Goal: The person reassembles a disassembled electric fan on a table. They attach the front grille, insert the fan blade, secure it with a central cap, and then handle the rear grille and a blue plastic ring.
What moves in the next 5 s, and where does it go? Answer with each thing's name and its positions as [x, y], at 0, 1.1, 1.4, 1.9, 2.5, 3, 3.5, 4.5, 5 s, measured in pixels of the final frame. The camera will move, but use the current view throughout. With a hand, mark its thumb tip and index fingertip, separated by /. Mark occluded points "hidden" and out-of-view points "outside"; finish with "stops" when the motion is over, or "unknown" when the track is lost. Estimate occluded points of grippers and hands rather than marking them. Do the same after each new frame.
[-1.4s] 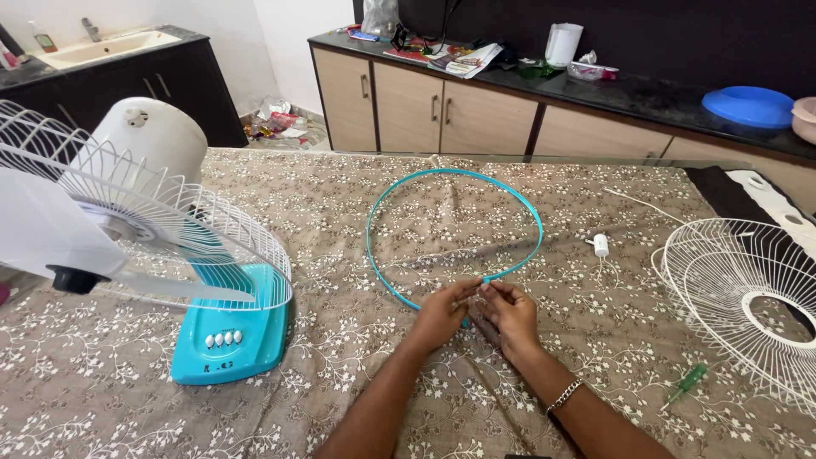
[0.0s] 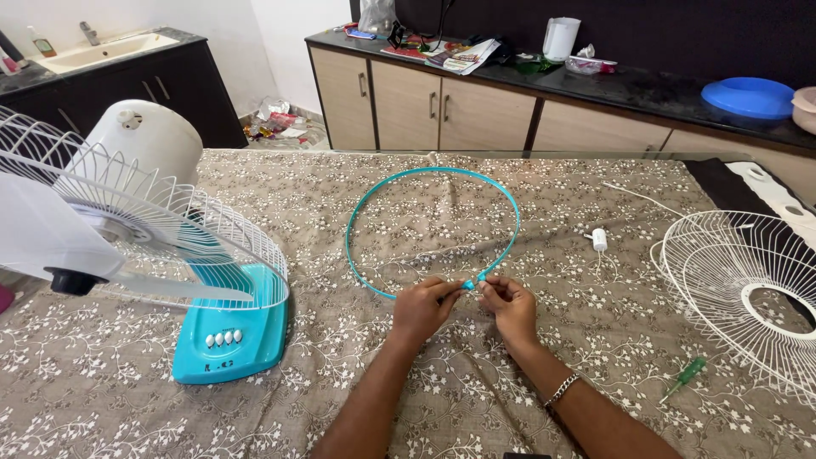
blue plastic ring: [433, 233] [453, 222] [455, 226] [469, 228] [498, 217] [502, 216] [495, 219] [472, 226] [472, 225]
left hand: [463, 292]/[461, 285] [470, 291]/[476, 279] [467, 292]/[476, 279] [471, 298]/[479, 282] [525, 318]/[530, 308] [547, 315]/[543, 311] [517, 310]/[516, 306] [462, 289]/[460, 279] [462, 289]/[456, 278]
right hand: [486, 286]/[485, 281] [493, 285]/[491, 283] [486, 292]/[493, 287] [492, 283]/[498, 284] [532, 255]/[541, 258] [546, 252]/[554, 257] [519, 263]/[527, 267] [474, 282]/[478, 285] [473, 282]/[478, 286]

